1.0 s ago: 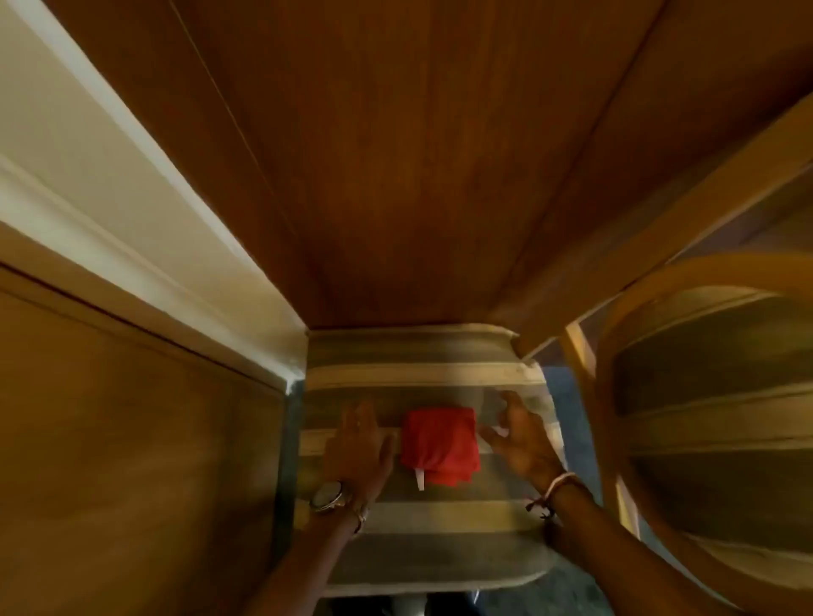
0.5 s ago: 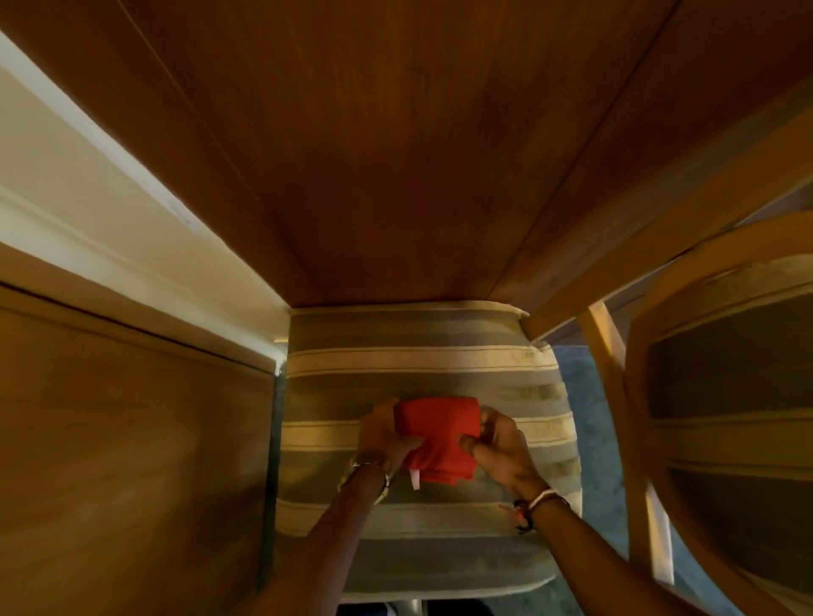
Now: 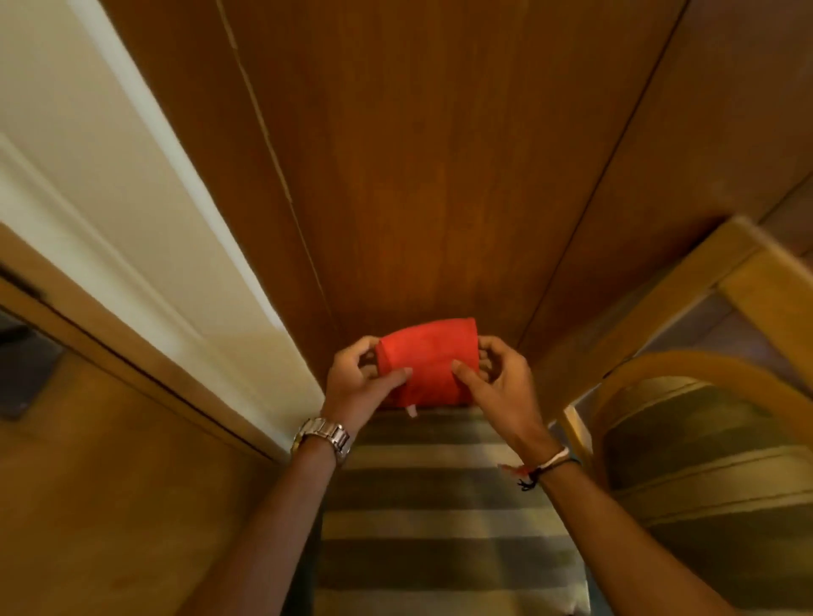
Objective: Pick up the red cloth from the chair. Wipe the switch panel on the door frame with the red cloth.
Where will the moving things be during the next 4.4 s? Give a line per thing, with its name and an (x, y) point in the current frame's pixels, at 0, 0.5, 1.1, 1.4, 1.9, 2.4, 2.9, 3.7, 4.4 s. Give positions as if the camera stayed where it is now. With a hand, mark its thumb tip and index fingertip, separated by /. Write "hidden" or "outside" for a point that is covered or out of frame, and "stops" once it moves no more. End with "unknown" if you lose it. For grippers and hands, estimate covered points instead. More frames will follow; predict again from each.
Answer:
folded red cloth: (428, 362) outside hidden hidden hidden hidden hidden hidden hidden
left hand: (414, 370)/(399, 351) outside unknown
right hand: (455, 365)/(460, 346) outside unknown

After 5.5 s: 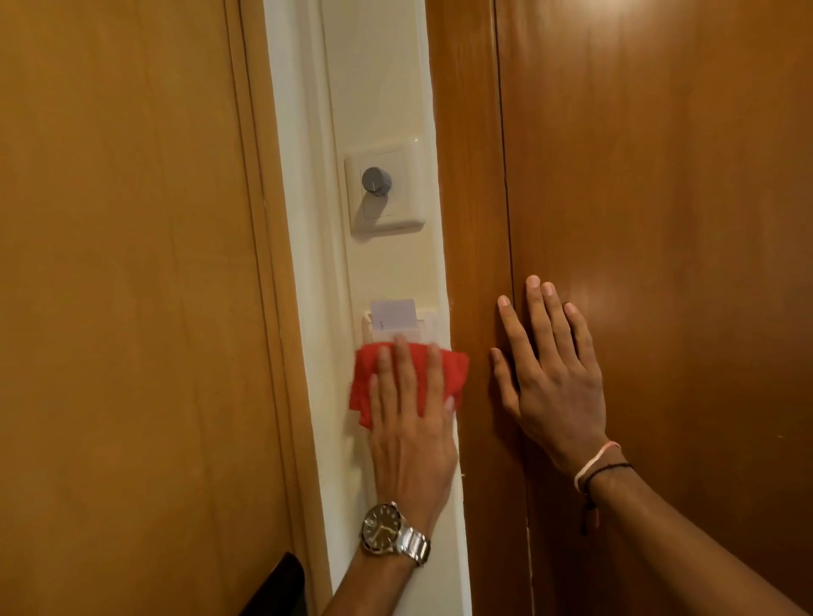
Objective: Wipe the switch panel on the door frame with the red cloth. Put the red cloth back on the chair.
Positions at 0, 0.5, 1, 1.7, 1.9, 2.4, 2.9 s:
folded red cloth: (408, 382) (407, 383) (452, 394) (739, 513) outside outside outside
left hand: (452, 395)/(418, 343) (449, 395)/(402, 347) (465, 422)/(416, 354) (688, 495)/(638, 470) outside outside outside
right hand: (500, 346)/(514, 291) (490, 360)/(494, 317) (496, 380)/(493, 365) outside/(789, 457) outside/(792, 595) outside outside

